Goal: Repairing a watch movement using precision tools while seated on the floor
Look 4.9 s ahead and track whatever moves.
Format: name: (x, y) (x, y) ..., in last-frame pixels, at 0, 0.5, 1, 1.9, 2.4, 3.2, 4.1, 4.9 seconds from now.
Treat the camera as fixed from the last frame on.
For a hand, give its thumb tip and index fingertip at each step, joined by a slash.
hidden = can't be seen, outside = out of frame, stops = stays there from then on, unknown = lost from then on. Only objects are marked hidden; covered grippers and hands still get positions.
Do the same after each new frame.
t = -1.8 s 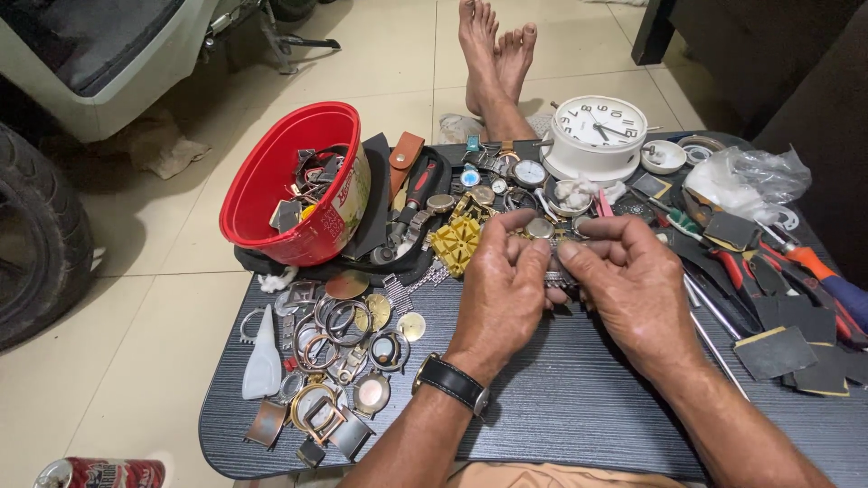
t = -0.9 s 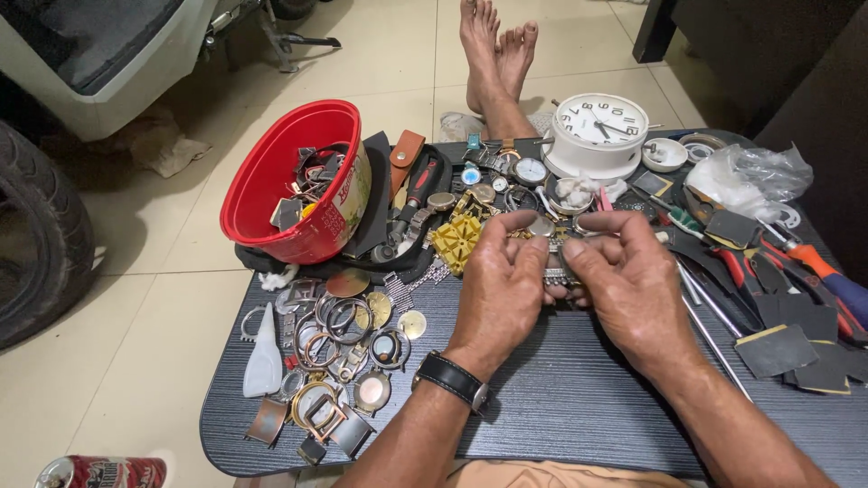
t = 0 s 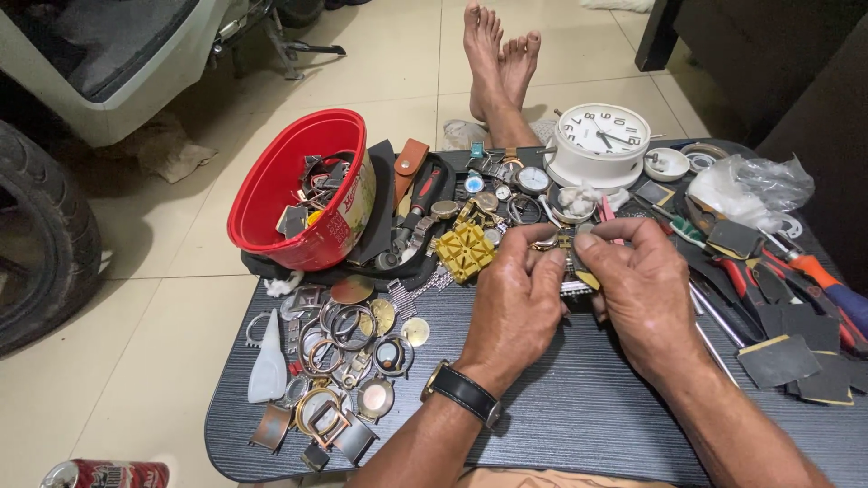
small folded sandpaper piece: (586, 277) (579, 284) (579, 281) (579, 286) (579, 288) (596, 260) (584, 283) hidden
left hand: (550, 255)/(549, 230) (543, 252)/(550, 226) (547, 253)/(549, 228) (538, 264)/(544, 222) (541, 260)/(541, 230) (550, 272)/(550, 240) (560, 263)/(544, 234) (547, 266)/(549, 230)
right hand: (587, 240)/(599, 235) (576, 254)/(592, 234) (581, 247)/(593, 234) (571, 252)/(589, 233) (571, 255)/(576, 243) (607, 239)/(610, 220) (581, 248)/(592, 241) (576, 249)/(591, 240)

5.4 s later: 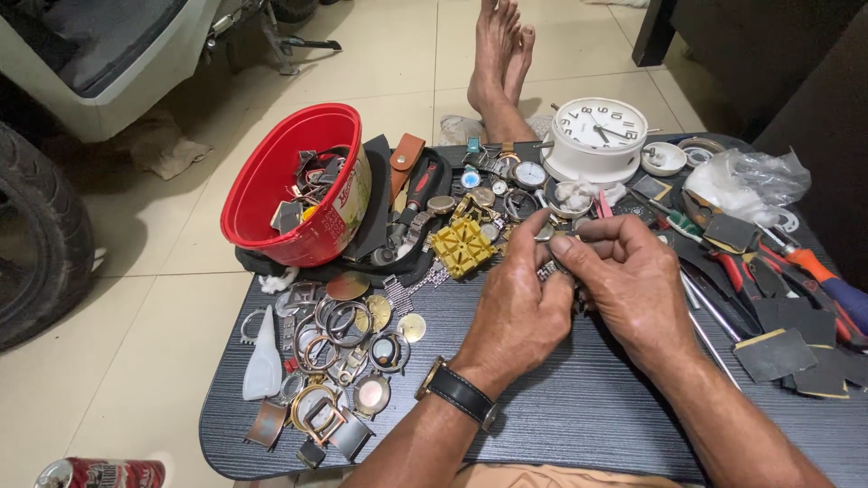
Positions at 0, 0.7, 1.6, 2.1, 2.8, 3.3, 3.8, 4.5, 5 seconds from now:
metal link watch bracelet: (552, 268) (561, 264) (562, 261) (571, 265) (563, 262) (571, 264) (561, 260) (566, 263) (579, 271)
left hand: (548, 277)/(537, 211) (561, 273)/(537, 211) (556, 260)/(537, 214) (558, 262)/(560, 240) (542, 259)/(554, 234) (538, 256)/(551, 245) (536, 252)/(539, 241) (546, 257)/(551, 246) (560, 266)/(564, 254)
right hand: (562, 243)/(582, 234) (586, 236)/(599, 224) (579, 244)/(599, 223) (590, 241)/(606, 225) (585, 241)/(599, 227) (590, 231)/(599, 225) (592, 238)/(600, 217) (584, 249)/(573, 233) (595, 237)/(592, 226)

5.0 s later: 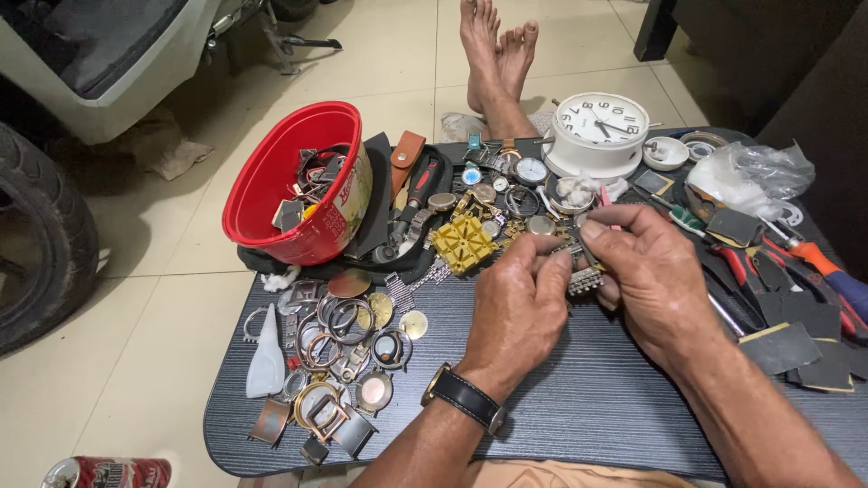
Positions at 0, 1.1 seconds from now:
left hand: (560, 263)/(563, 251) (552, 257)/(553, 236)

